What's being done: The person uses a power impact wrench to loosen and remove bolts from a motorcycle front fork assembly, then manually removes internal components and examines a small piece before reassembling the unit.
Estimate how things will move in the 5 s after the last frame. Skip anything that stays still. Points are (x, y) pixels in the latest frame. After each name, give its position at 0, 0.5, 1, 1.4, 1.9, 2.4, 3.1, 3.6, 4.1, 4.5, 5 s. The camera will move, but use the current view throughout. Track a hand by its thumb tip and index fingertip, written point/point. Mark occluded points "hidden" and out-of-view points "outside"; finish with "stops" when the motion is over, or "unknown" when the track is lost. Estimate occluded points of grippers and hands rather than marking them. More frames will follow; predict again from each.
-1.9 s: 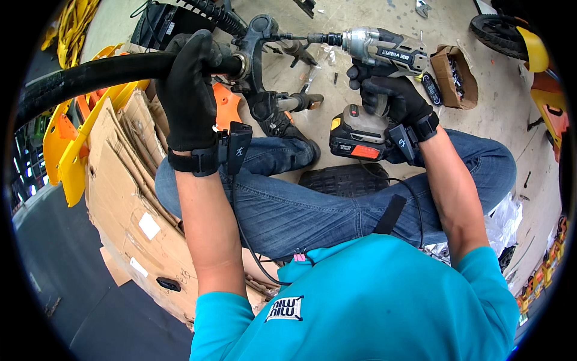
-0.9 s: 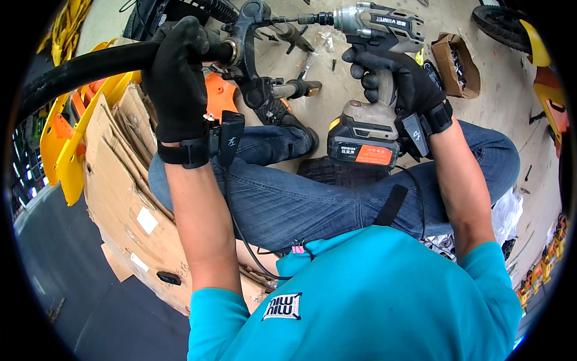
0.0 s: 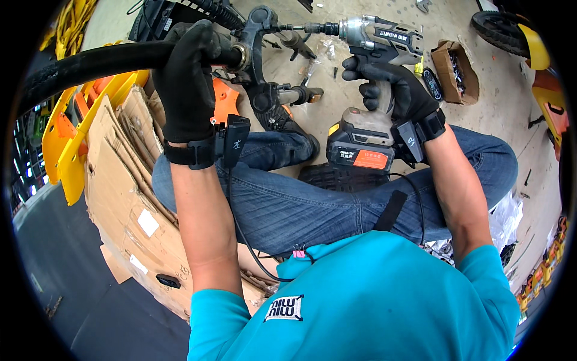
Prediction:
black motorcycle front fork assembly: (252, 58) (254, 56) (253, 55) (255, 54) (256, 50) (245, 53) (224, 62) (226, 63) (231, 61) stops
grey cordless impact wrench: (379, 78) (381, 79) (380, 73) (376, 77) (379, 71) (373, 66) (350, 65) (350, 81) (348, 80) (351, 82) (355, 78)
slim metal hex bit: (298, 27) (299, 26) (297, 25) (298, 26) (297, 23) (281, 32) (263, 42) (261, 55) (269, 43) stops
left hand: (202, 28)/(207, 41) (204, 26)/(207, 43) (205, 27)/(206, 45) (206, 22)/(210, 37) (207, 21)/(207, 39) (183, 38)/(184, 62) (155, 58)/(154, 76) (157, 61)/(157, 79) (162, 60)/(164, 80) stops
right hand: (367, 65)/(349, 64) (369, 67)/(358, 70) (368, 69)/(351, 64) (366, 71)/(355, 69) (366, 74)/(351, 66) (357, 81)/(348, 66) (332, 95)/(318, 66) (334, 118)/(325, 99) (340, 103)/(320, 97) (345, 106)/(328, 97) (346, 99)/(335, 96)

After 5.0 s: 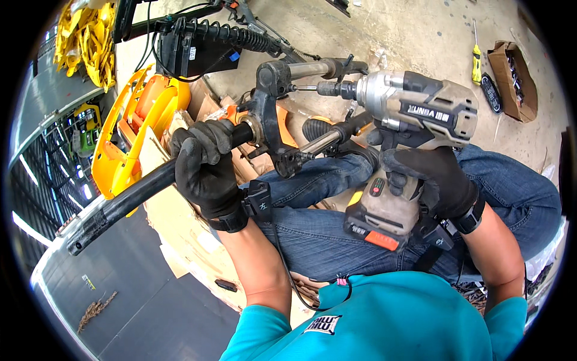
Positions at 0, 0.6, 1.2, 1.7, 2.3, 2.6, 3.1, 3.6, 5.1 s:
grey cordless impact wrench: (406, 143) (404, 131) (407, 128) (414, 123) (448, 29) (454, 41) (465, 48) (463, 57) (463, 57)
slim metal hex bit: (307, 88) (308, 88) (307, 90) (305, 92) (305, 90) (306, 92) (304, 90) (309, 86) (321, 94)
left hand: (189, 143)/(198, 159) (188, 144)/(197, 158) (186, 145)/(197, 158) (184, 144)/(197, 158) (184, 142)/(198, 156) (182, 144)/(197, 157) (181, 142)/(197, 155) (182, 140)/(199, 152) (180, 135)/(199, 150)
right hand: (395, 160)/(384, 150) (403, 160)/(388, 132) (403, 161)/(390, 131) (416, 147)/(401, 124) (429, 31)/(430, 18) (441, 45)/(443, 32) (446, 57)/(452, 49) (340, 91)/(353, 101) (344, 108)/(333, 108)

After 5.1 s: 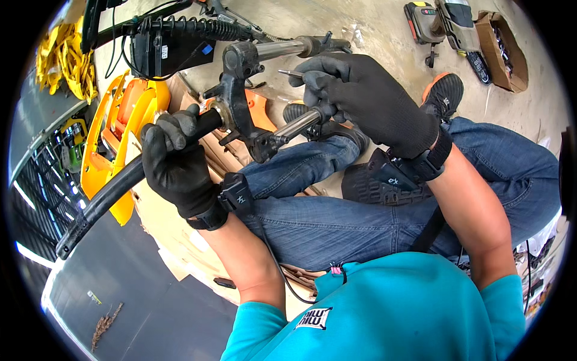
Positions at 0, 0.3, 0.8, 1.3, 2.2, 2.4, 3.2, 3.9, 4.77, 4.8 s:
black motorcycle front fork assembly: (236, 108) (236, 109) (220, 121) (219, 120) (221, 117) (222, 117) (230, 112) stops
slim metal hex bit: (291, 73) (283, 73) (260, 85) (252, 87) (252, 81) (251, 78) (258, 75) (258, 74) (274, 71) (274, 71)
left hand: (149, 134)/(170, 147) (146, 137)/(167, 149) (145, 143)/(156, 156) (142, 142)/(154, 156) (144, 142)/(154, 156) (143, 142)/(154, 156) (146, 137)/(161, 154) stops
right hand: (317, 84)/(307, 87) (306, 87)/(295, 89) (279, 88)/(281, 99) (274, 91)/(275, 97) (263, 92)/(270, 88) (260, 90)/(270, 80) (273, 84)/(277, 75) (271, 82)/(267, 73) (293, 71)/(299, 68) (293, 69)/(303, 70)

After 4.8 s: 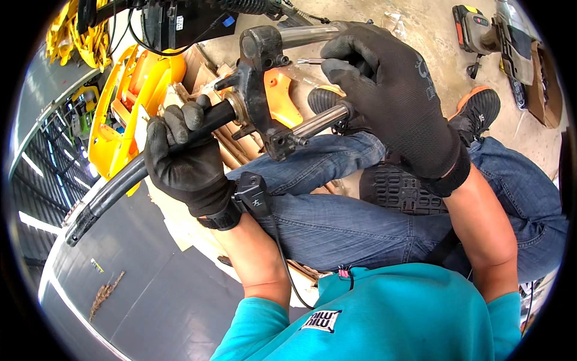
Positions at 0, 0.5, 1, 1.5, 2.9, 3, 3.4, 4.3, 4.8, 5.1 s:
black motorcycle front fork assembly: (253, 99) (254, 100) (260, 100) (274, 103) (266, 112) (269, 103) (273, 94) (269, 96) (269, 97) (264, 95)
grey cordless impact wrench: (500, 38) (500, 38) (500, 38) (500, 38) (503, 31) (528, 55) (524, 267) (540, 259) (524, 267) (489, 258)
slim metal hex bit: (311, 61) (297, 62) (304, 60) (342, 48) (329, 63) (333, 59) (325, 51) (329, 53) (327, 50) (324, 52)
left hand: (152, 131)/(168, 144) (153, 131)/(167, 141) (151, 133)/(170, 146) (161, 133)/(184, 133) (176, 125)/(197, 121) (188, 114)/(197, 103) (188, 100)/(191, 79) (182, 105)/(199, 100) (185, 104)/(197, 97) (175, 100)/(186, 90)
right hand: (335, 64)/(345, 65) (318, 71)/(327, 66) (319, 65)/(338, 63) (363, 38)/(347, 51) (500, 23)/(488, 12) unknown

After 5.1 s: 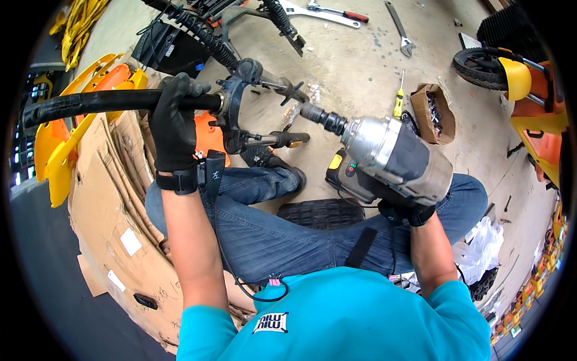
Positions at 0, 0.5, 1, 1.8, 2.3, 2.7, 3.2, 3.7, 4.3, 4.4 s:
grey cordless impact wrench: (386, 162) (378, 169) (377, 171) (376, 169) (373, 156) (348, 135) (339, 138) (339, 138) (332, 137) (331, 136)
right hand: (367, 167)/(362, 146) (354, 182)/(351, 156) (356, 182)/(350, 154) (353, 186)/(348, 157) (353, 178)/(351, 152) (340, 140)/(324, 122) (331, 140)/(317, 139) (331, 140)/(313, 132) stops

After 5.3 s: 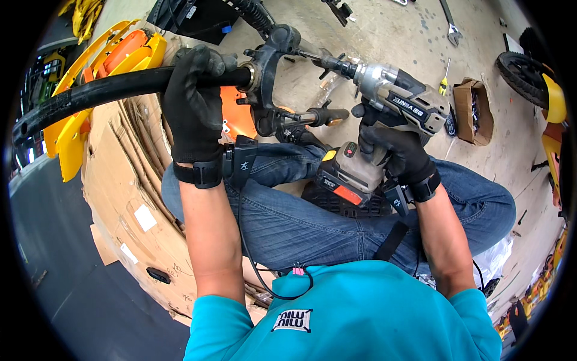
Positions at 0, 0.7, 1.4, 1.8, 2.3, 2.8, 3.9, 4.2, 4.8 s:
black motorcycle front fork assembly: (263, 79) (272, 77) (278, 75) stops
grey cordless impact wrench: (386, 122) (394, 125) (396, 130) (397, 130) (396, 130) (397, 129) (398, 121) stops
slim metal hex bit: (310, 55) (320, 55) (326, 54) (326, 54) (328, 53) (327, 52) stops
left hand: (197, 59)/(209, 66) (207, 52)/(215, 75) (212, 46)/(219, 71) (210, 51)/(220, 72) (212, 45)/(222, 66) (211, 46)/(221, 67) (213, 44)/(221, 67) (216, 43)/(221, 66) (207, 44)/(221, 62)
right hand: (372, 129)/(362, 117) (382, 132)/(368, 120) (386, 130)/(370, 123) (388, 131)/(373, 124) (388, 130)/(374, 122) (389, 130)/(374, 122) (386, 129)/(374, 115) stops

